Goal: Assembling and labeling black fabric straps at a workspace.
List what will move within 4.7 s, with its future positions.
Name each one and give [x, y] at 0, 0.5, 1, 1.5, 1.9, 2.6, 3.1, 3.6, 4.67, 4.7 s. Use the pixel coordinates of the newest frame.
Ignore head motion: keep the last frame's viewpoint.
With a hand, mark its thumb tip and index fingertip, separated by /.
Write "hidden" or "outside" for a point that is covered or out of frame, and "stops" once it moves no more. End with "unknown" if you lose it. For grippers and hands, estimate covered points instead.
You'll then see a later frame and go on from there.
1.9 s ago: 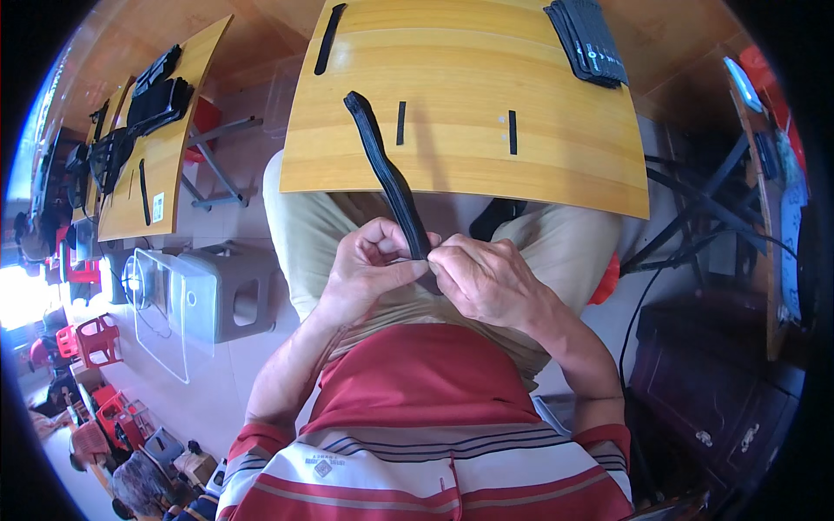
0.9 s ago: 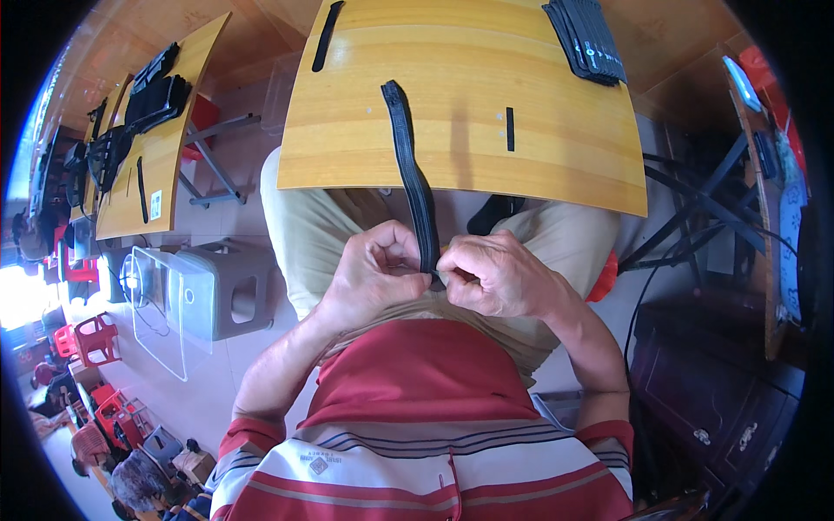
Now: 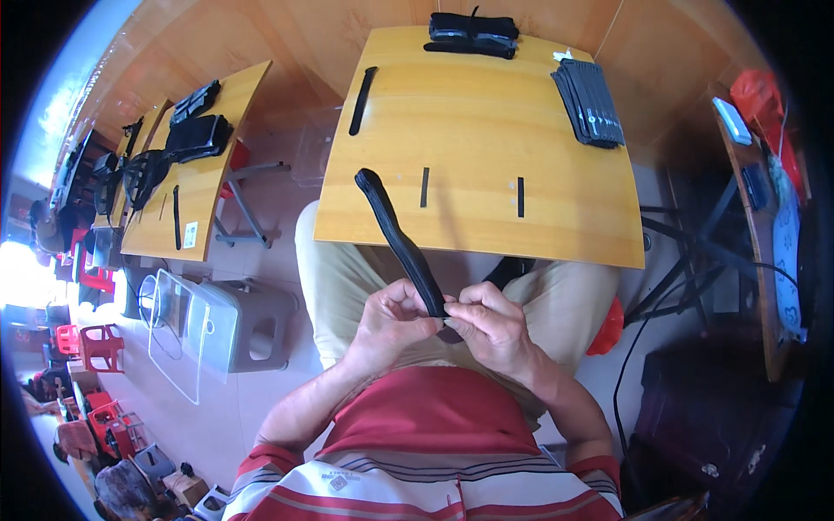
bundle of black straps: [403, 245] [398, 247] [407, 251] [444, 286] [355, 296] [355, 279] [356, 275] [325, 214] [348, 221] [349, 220]
black strap with buckle: hidden [437, 316] [487, 225] [525, 146] [461, 61] [407, 95] [392, 95] stops
left hand: [437, 326]/[431, 308] [425, 340]/[420, 322] [413, 325]/[403, 315] [406, 379]/[390, 366] [368, 374]/[356, 360] [366, 355]/[353, 341] [366, 348]/[354, 336] [348, 286]/[337, 279] [383, 299]/[373, 285] [384, 298]/[374, 284]
right hand: [448, 318]/[452, 308] [450, 308]/[452, 301] [423, 323]/[422, 311] [565, 71]/[554, 75] [466, 55]/[469, 51] [399, 118]/[409, 108] [386, 120]/[396, 106] [382, 196]/[380, 186] [406, 292]/[401, 283] [406, 293]/[402, 283]

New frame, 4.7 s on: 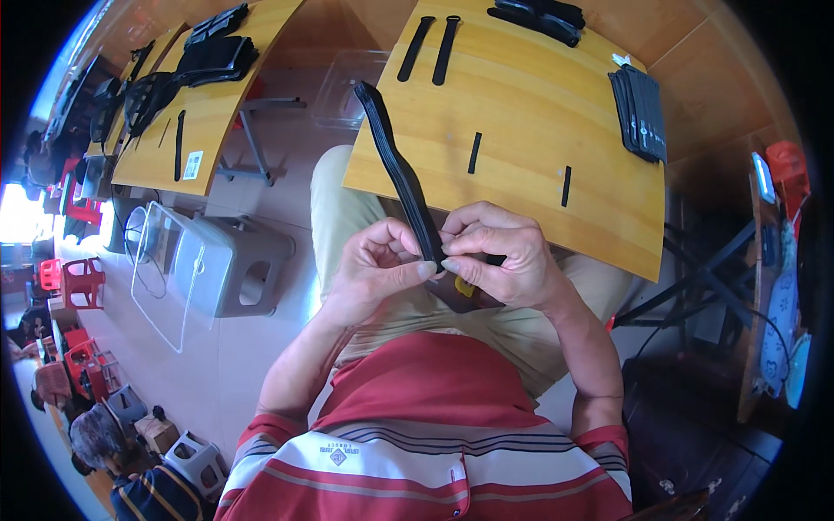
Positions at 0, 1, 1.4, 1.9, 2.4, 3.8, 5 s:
bundle of black straps: [401, 175] [380, 187] [377, 196] [377, 195] [396, 188] [467, 210] [389, 236]
black strap with buckle: hidden hidden hidden hidden hidden [469, 268] [489, 63]
left hand: [426, 267]/[417, 250] [436, 263]/[423, 238] [440, 266]/[428, 234] [441, 265]/[427, 240] [438, 270]/[431, 243] [448, 293]/[459, 287] [382, 289]/[392, 290]
right hand: [452, 265]/[451, 255] [450, 267]/[447, 251] [457, 271]/[450, 256] [456, 265]/[455, 256] [447, 268]/[450, 260] [484, 252]/[481, 247] [477, 97]/[481, 90]

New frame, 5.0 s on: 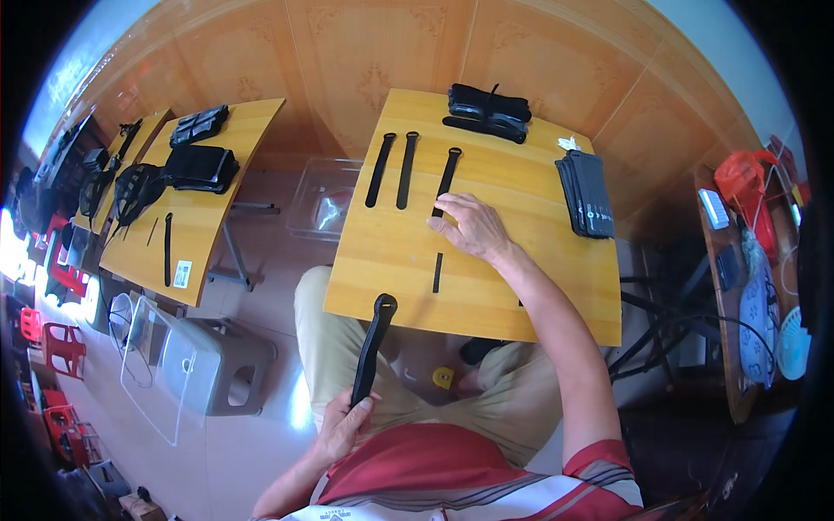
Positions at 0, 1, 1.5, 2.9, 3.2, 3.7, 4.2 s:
bundle of black straps: [369, 352] [373, 342] [357, 293] [394, 318] [392, 320] [382, 326] [374, 325]
black strap with buckle: [446, 181] [430, 171] stops
left hand: [367, 398]/[376, 398] [353, 378]/[384, 380] [381, 345]/[391, 325] [432, 382]/[431, 346] [432, 384]/[430, 353] [431, 382]/[427, 354] [435, 381]/[425, 359]
right hand: [437, 215]/[441, 206] [427, 193]/[435, 174] [417, 349]/[414, 324] [440, 389]/[442, 368] [438, 390]/[442, 372] [444, 381]/[444, 370] [449, 382]/[446, 373]

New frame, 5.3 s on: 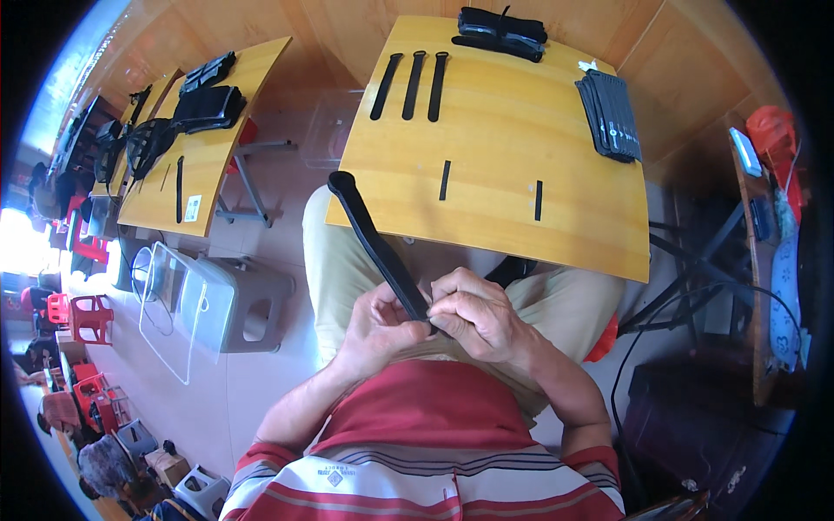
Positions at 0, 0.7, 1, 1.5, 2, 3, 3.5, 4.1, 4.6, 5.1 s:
bundle of black straps: [378, 247] [398, 248] [379, 230] [425, 259] [416, 314] [398, 286] [400, 276] [383, 241] [372, 207] [381, 221]
black strap with buckle: hidden hidden hidden [450, 270] [529, 35] [476, 82] [465, 89] stops
left hand: [427, 326]/[423, 308] [414, 330]/[426, 295] [415, 320]/[424, 286] [419, 352]/[433, 338] [399, 399]/[410, 384] [396, 363]/[404, 347] [400, 358]/[408, 340] [404, 319]/[408, 300] [419, 279]/[420, 254] [421, 290]/[426, 263]
right hand: [436, 310]/[439, 306] [433, 326]/[442, 317] [420, 325]/[430, 308] [475, 223]/[469, 237] [586, 28]/[576, 37] [467, 116]/[475, 110] [461, 113]/[469, 102] [458, 159]/[462, 148] [428, 297]/[430, 269] [437, 300]/[441, 274]

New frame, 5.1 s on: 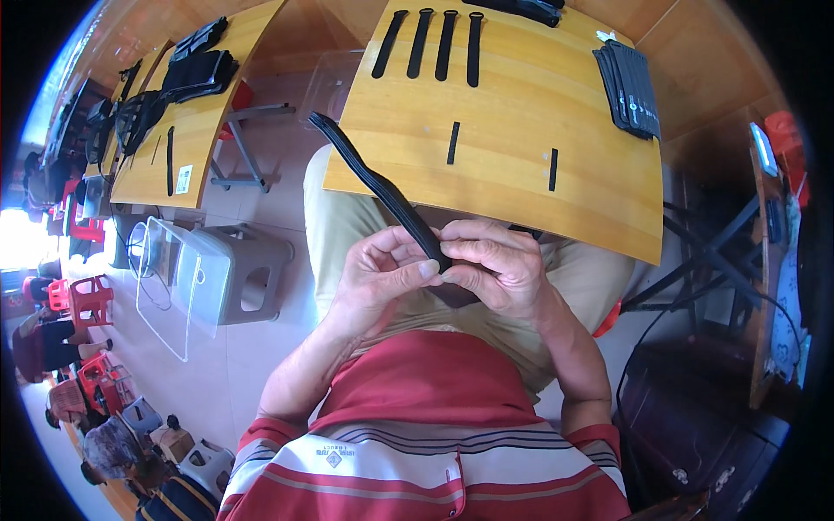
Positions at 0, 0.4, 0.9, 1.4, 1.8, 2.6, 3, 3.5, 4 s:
bundle of black straps: [383, 189] [388, 195] [386, 196] [381, 193] [374, 195] [371, 205] [373, 214] [377, 205] [376, 213]
left hand: [427, 266]/[433, 235] [430, 272]/[438, 238] [428, 273]/[436, 238] [432, 276]/[434, 241] [434, 274]/[429, 240] [440, 275]/[429, 253] [441, 279]/[433, 259] [434, 284]/[430, 268] [430, 287]/[427, 269]
right hand: [444, 276]/[450, 248] [447, 280]/[453, 252] [446, 280]/[452, 254] [443, 282]/[449, 256] [444, 278]/[449, 258] [457, 275]/[451, 262] [457, 278]/[460, 275] [451, 287]/[452, 280] [440, 296]/[436, 275]

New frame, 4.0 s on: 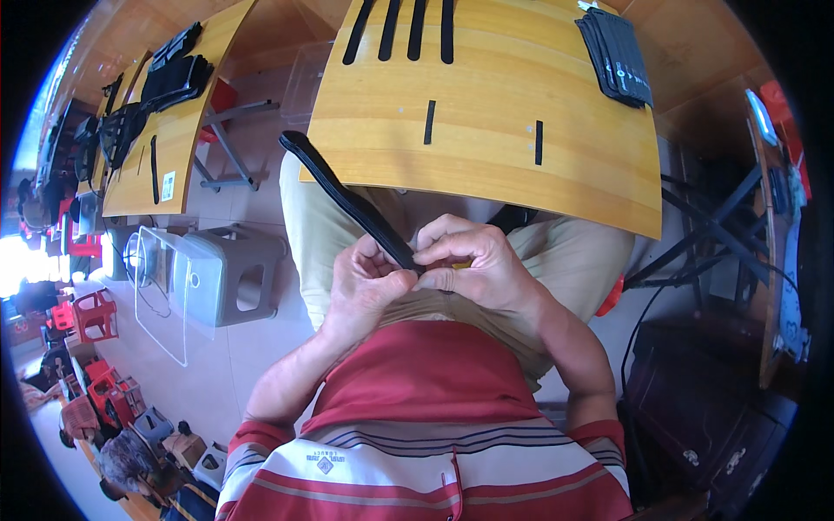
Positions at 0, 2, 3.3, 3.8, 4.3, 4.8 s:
bundle of black straps: [351, 202] [384, 197] [380, 195] [369, 196] [367, 199] [361, 201]
left hand: [413, 275]/[408, 255] [407, 272]/[422, 241] [417, 274]/[426, 238] [419, 276]/[422, 246] stops
right hand: [424, 284]/[418, 261] [428, 270]/[426, 255] [433, 266]/[429, 252] [433, 266]/[428, 255] [439, 270]/[435, 259] [439, 276]/[433, 266]

